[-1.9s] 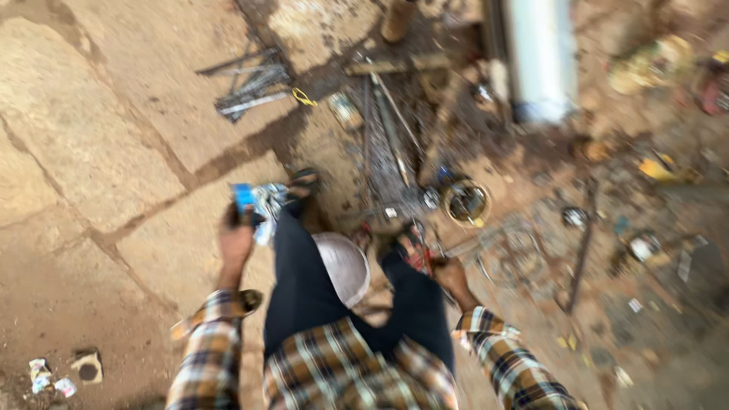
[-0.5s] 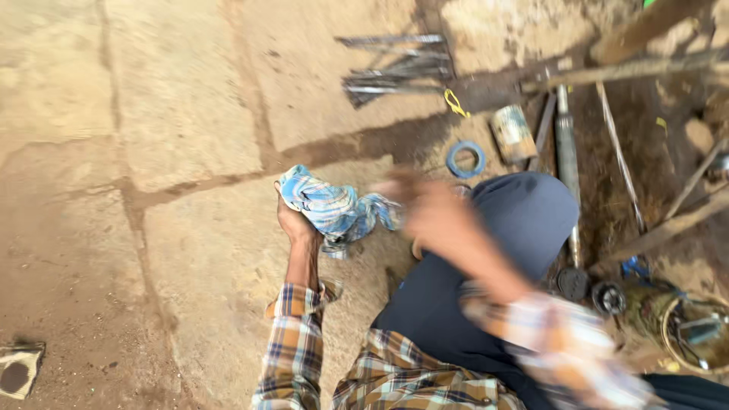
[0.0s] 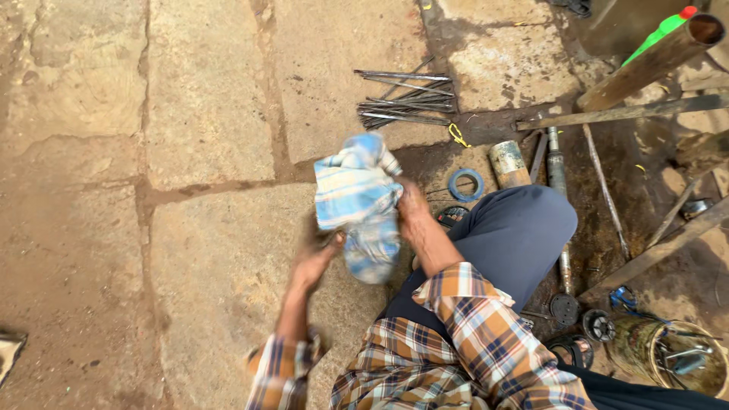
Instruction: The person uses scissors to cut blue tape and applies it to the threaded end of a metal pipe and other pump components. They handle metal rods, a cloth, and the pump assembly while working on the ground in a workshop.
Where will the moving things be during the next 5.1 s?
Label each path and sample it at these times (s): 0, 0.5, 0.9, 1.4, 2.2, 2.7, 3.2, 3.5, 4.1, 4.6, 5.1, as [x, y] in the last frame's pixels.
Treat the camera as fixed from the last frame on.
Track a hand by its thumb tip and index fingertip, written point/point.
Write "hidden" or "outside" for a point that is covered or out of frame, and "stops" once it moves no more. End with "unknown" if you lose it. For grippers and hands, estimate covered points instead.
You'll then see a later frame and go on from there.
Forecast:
blue and white checked cloth: [359, 203] [365, 176] [320, 202] [382, 197] stops
roll of blue tape: [466, 184] [466, 184] [466, 184] [466, 184] [560, 160] [655, 215] [614, 202] [593, 186] [586, 180] [603, 168] [578, 148]
orange-handled scissors: hidden [497, 230] [497, 230] [499, 232] [598, 182] [709, 214] [679, 211] outside outside outside [572, 207]
left hand: [341, 228]/[328, 214] [333, 209]/[322, 201] [275, 207]/[262, 203] [412, 197]/[415, 183] [540, 170]/[545, 167] [621, 233]/[634, 219] [588, 209]/[595, 199] [587, 192]/[582, 189] [582, 185]/[566, 179] [591, 179]/[583, 165] [574, 125]/[579, 133]
right hand: [384, 181]/[369, 186] [314, 224]/[321, 219] [583, 212]/[579, 218] [495, 252]/[504, 245] [571, 215]/[584, 203] [661, 229]/[685, 226] [637, 242]/[647, 227] [698, 225]/[714, 219] outside [703, 154]/[713, 149] [545, 220]/[550, 212]

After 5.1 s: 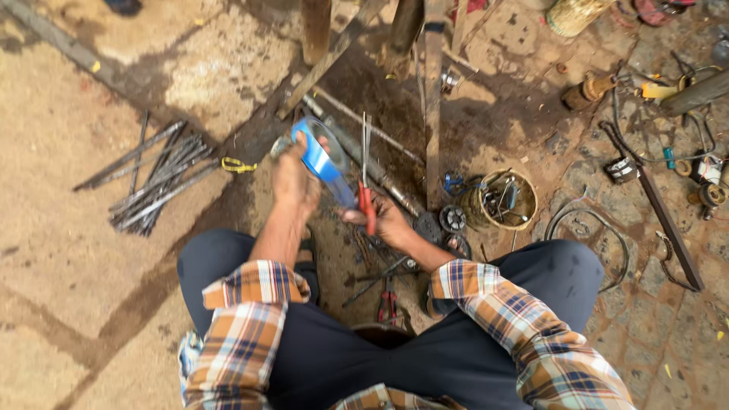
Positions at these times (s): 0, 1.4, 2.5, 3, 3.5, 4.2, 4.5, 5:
roll of blue tape: [318, 151] [346, 240] [346, 240] [346, 240] [346, 240] hidden hidden hidden
orange-handled scissors: [364, 188] [427, 134] outside outside [452, 129] [417, 170] [413, 191] [418, 185]
left hand: [299, 133]/[312, 133] [401, 196]/[390, 169] [411, 114]/[413, 114] [418, 134]/[418, 133] [433, 155]/[433, 144] [434, 155]/[430, 150] [432, 168]/[430, 161] [442, 178]/[444, 171]
right hand: [358, 212]/[357, 203] [430, 172]/[439, 157] outside outside [457, 163]/[462, 149] [459, 178]/[453, 162] [449, 183]/[457, 167] [461, 189]/[458, 174]

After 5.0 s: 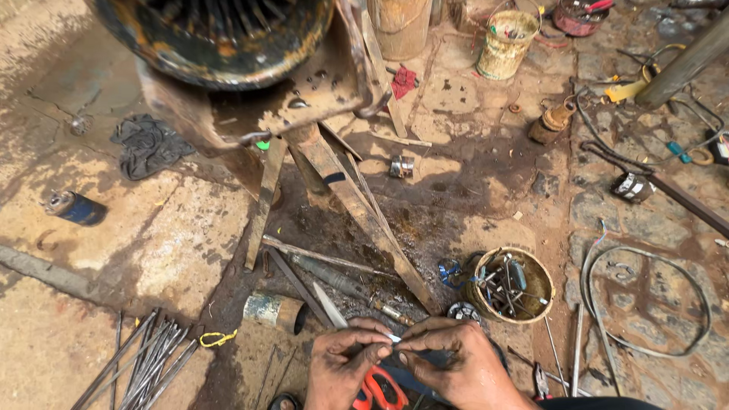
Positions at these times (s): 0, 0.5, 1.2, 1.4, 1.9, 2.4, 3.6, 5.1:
orange-handled scissors: [362, 370] [349, 353] [238, 308] [242, 305] [242, 305] [248, 302] [257, 303] [262, 301]
left hand: [388, 350]/[389, 339] [368, 330]/[372, 322] [211, 277]/[229, 276] [214, 274]/[235, 274] [212, 274]/[234, 273] [219, 271]/[240, 270] [234, 270]/[252, 271] [243, 268]/[258, 271]
right hand: [408, 366]/[400, 347] [389, 342]/[384, 321] [288, 29]/[293, 3] [306, 12]/outside [315, 15]/outside [297, 17]/[313, 3] [282, 100]/[306, 92] [262, 100]/[276, 95]

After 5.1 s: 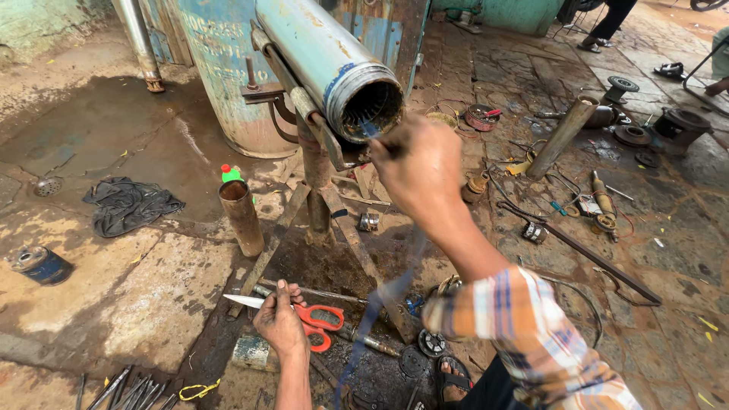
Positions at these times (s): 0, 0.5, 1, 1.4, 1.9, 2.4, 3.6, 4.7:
right hand: [375, 142]/[382, 140] [364, 137]/[375, 136] [379, 152]/[390, 151] [374, 150]/[382, 152] [366, 134]/[375, 144] [360, 132]/[368, 140] [362, 135]/[364, 134] [371, 131]/[383, 133]

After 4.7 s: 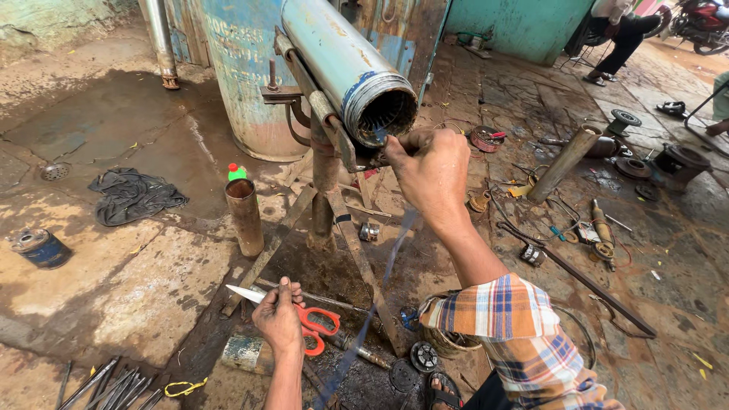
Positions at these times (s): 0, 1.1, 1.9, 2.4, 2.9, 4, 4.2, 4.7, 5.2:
threaded steel pump casing: [342, 63] [328, 59] [329, 70] [320, 61] stops
rusty swivel stand with cradle: [321, 110] [321, 103] [327, 142] [319, 153] stops
left hand: [284, 279]/[294, 284] [272, 283]/[282, 286] stops
right hand: [386, 140]/[398, 143] [383, 112]/[410, 55] [302, 38]/[302, 40] [307, 109]/[305, 96] [337, 128]/[314, 121] [331, 141]/[313, 121] [320, 137]/[338, 112] [322, 137]/[342, 115] [338, 195]/[356, 158]

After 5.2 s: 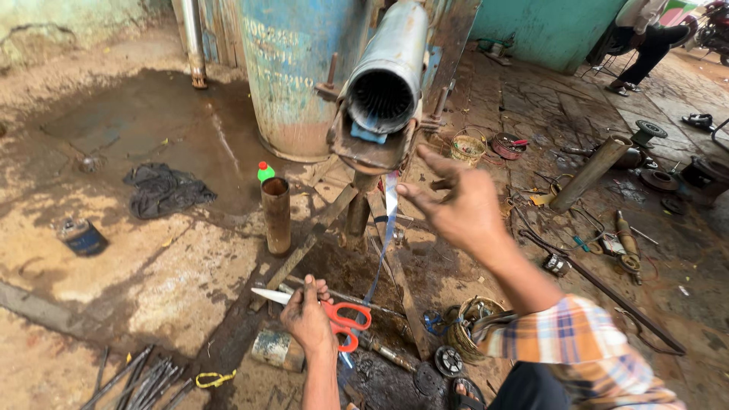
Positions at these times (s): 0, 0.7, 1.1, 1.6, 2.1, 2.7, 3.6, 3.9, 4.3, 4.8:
orange-handled scissors: [321, 307] [317, 307] [321, 302] [340, 297] [403, 318] [446, 207] [449, 183] stops
threaded steel pump casing: [391, 63] [406, 56] [426, 56] [448, 59] stops
rusty swivel stand with cradle: [374, 148] [389, 102] [404, 95] [423, 96] stops
left hand: [308, 278]/[319, 282] [308, 278]/[315, 281] [313, 271]/[322, 275] [336, 272]/[342, 272] [390, 295]/[398, 290] [342, 275]/[349, 271] [338, 273]/[345, 271] stops
right hand: [400, 192]/[418, 157] [266, 147]/[316, 103] [509, 59]/[530, 47] [472, 184]/[485, 176] [392, 348]/[395, 334] [428, 219]/[430, 235] [427, 189]/[422, 210] [429, 186]/[421, 210] [433, 186]/[427, 211] [434, 187]/[428, 210]

